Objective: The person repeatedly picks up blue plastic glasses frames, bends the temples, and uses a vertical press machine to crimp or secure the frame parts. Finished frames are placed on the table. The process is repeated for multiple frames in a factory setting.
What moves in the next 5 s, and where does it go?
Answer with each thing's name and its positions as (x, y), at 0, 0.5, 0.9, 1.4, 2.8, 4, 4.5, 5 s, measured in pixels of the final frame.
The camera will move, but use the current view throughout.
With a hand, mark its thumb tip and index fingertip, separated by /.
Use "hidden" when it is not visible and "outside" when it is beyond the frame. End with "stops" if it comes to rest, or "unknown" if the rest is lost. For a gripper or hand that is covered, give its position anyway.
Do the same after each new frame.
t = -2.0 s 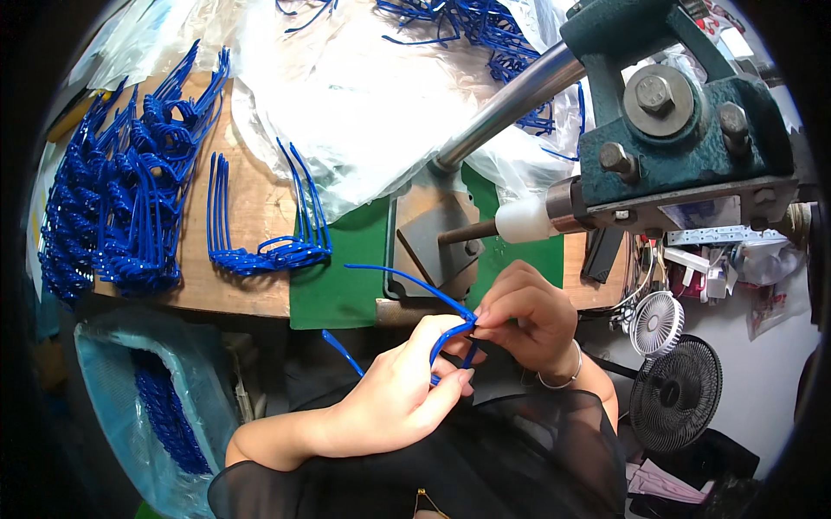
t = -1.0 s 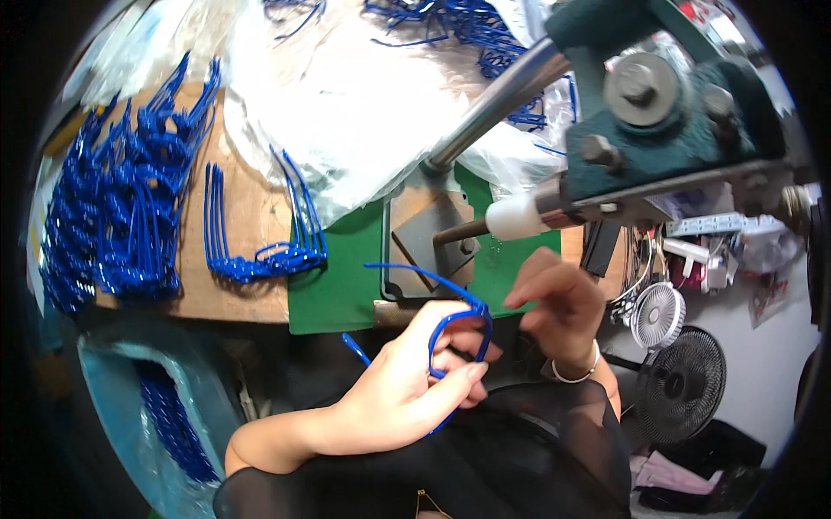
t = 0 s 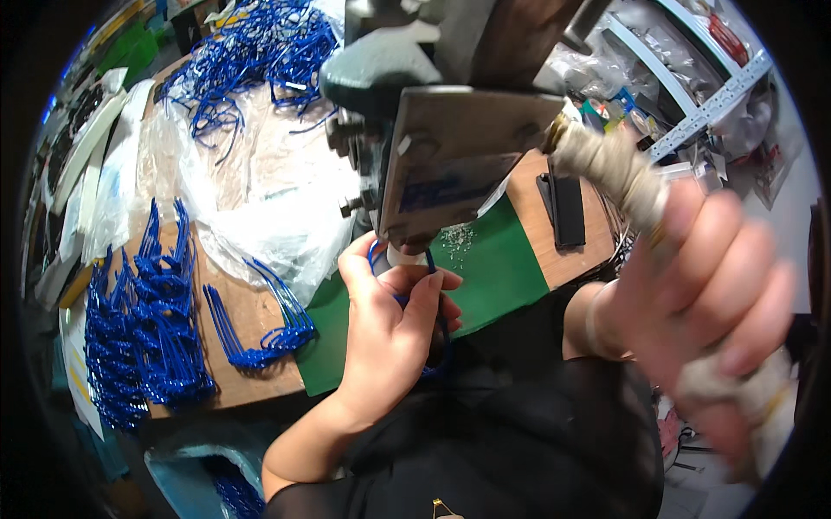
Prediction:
blue plastic glasses frame: (413, 298) (374, 348) (361, 360) (296, 334) hidden hidden hidden hidden
tangled bunch of blue glasses frames: hidden hidden hidden hidden hidden (410, 102) (359, 100) (263, 165)
cloth-wrapped press lever: (656, 214) (711, 69) stops
left hand: (434, 274)/(393, 238) (385, 332)/(372, 284) (365, 342)/(356, 300) (309, 346)/(295, 320) (304, 249)/(304, 234) (295, 216)/(296, 208) (303, 215)/(301, 207) (262, 234)/(245, 224)
right hand: (683, 455)/(706, 359) (576, 239)/(601, 168) (465, 273)/(461, 258) (473, 286)/(471, 279) (473, 142)/(482, 127) (438, 125)/(425, 75) (388, 126)/(370, 70) (336, 175)/(279, 182)

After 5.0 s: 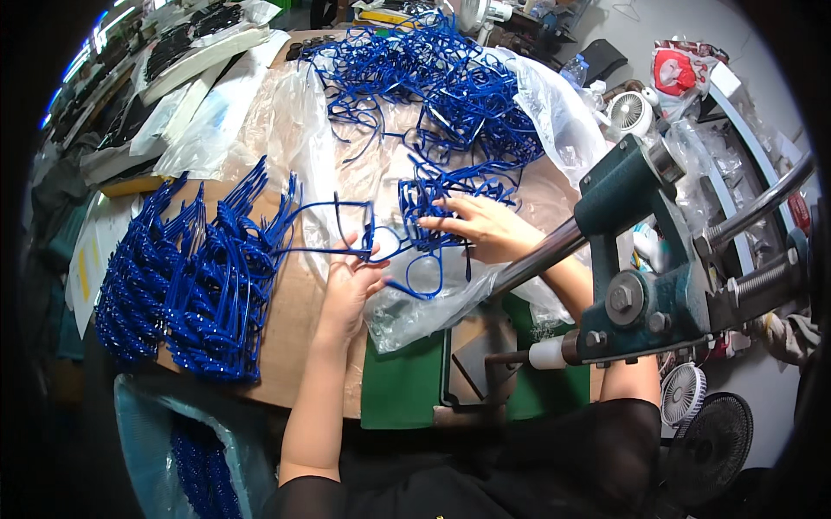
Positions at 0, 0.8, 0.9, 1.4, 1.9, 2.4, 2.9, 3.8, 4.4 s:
blue plastic glasses frame: hidden hidden hidden (415, 272) (391, 286) (397, 344) (424, 361) (475, 375) (482, 380)
tangled bunch of blue glasses frames: (441, 208) (464, 231) stops
left hand: (380, 257)/(358, 234) (412, 190)/(415, 172) (423, 209)/(428, 183) (422, 218)/(406, 211) (419, 257)/(418, 225) (394, 392)/(409, 381) (449, 409)/(408, 358) (502, 436)/(465, 365) (492, 446)/(474, 373)
right hand: (471, 236)/(426, 219) (489, 397)/(502, 355) (438, 374)/(474, 312) (418, 305)/(432, 277) (430, 360)/(435, 345) (457, 420)/(455, 397) (534, 381)/(542, 359) (533, 370)/(538, 368) (500, 439)/(511, 431)

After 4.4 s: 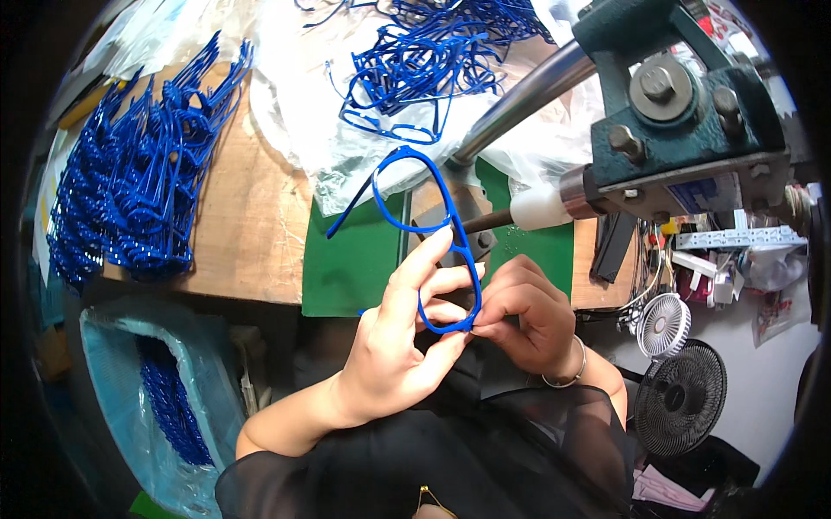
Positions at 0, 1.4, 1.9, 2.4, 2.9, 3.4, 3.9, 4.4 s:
blue plastic glasses frame: (444, 241) (524, 158) (525, 142) (515, 146) (429, 207) (462, 274) (473, 326) (460, 345)
cloth-wrapped press lever: (803, 219) (803, 219) (781, 268) (791, 236) (798, 206) (798, 206) (798, 206) hidden
left hand: (458, 338)/(434, 227) (547, 249)/(518, 142) (563, 229)/(552, 164) (545, 240)/(537, 150) (475, 306)/(414, 184) (460, 290)/(441, 234) (484, 338)/(493, 283) (475, 367)/(481, 315)
right hand: (469, 328)/(483, 318) (724, 269)/(720, 245) (759, 449)/(772, 403) unknown

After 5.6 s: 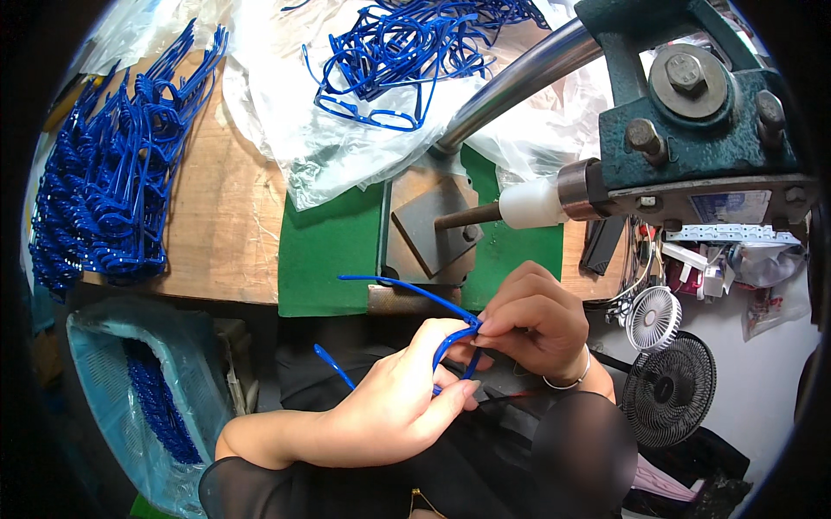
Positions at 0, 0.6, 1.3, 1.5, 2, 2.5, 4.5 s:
blue plastic glasses frame: (454, 361) (458, 368) (461, 375) (460, 376) (457, 384) (458, 388) (523, 310)
left hand: (467, 386)/(469, 332) (467, 389)/(469, 335) (471, 399)/(475, 346) stops
right hand: (475, 337)/(486, 325) (477, 346)/(490, 331) (480, 348)/(492, 332) (477, 348)/(489, 334) (479, 351)/(493, 334) (481, 351)/(491, 332) (758, 346)/(784, 281)

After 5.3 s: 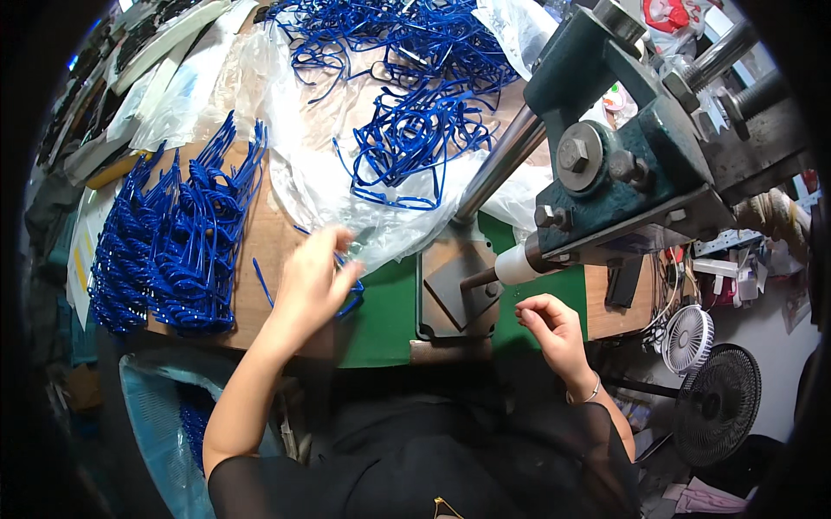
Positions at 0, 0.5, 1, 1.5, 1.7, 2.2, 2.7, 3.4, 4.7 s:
blue plastic glasses frame: (331, 301) (325, 317) stops
blue plastic glasses frame: (393, 199) (397, 191) (403, 264) (416, 283) (429, 282) (455, 290) (458, 287) (460, 285) (497, 214)
cloth-wrapped press lever: (776, 218) (776, 218) (776, 218) (776, 218) (776, 218) (776, 218) hidden hidden (801, 238)
left hand: (355, 267)/(348, 240) (370, 183)/(398, 202) (437, 321)/(380, 255) (453, 362)/(404, 277) (466, 363)/(414, 275) (480, 364)/(447, 287) (474, 370)/(446, 283) (479, 367)/(447, 283) (540, 285)/(499, 212)
right hand: (522, 314)/(517, 307) (515, 325)/(515, 310) (519, 300)/(524, 299) (517, 302)/(518, 299) (515, 304)/(517, 301) (500, 339)/(510, 330) (481, 365)/(485, 352) (479, 356)/(488, 348) unknown

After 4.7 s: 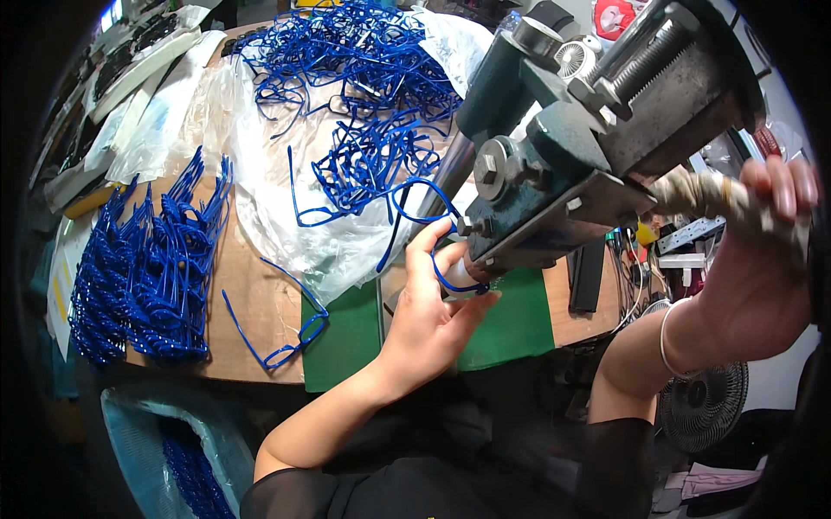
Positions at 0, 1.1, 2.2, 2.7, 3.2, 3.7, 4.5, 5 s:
blue plastic glasses frame: (448, 234) (457, 229) (410, 273) (411, 331) (411, 377) (415, 387) (433, 402) (436, 408)
left hand: (492, 296)/(447, 231) (489, 295)/(450, 218) (448, 338)/(403, 266) (394, 334)/(409, 311) (433, 370)/(428, 323) (437, 379)/(429, 335) (447, 404)/(445, 364) (452, 415)/(451, 373)

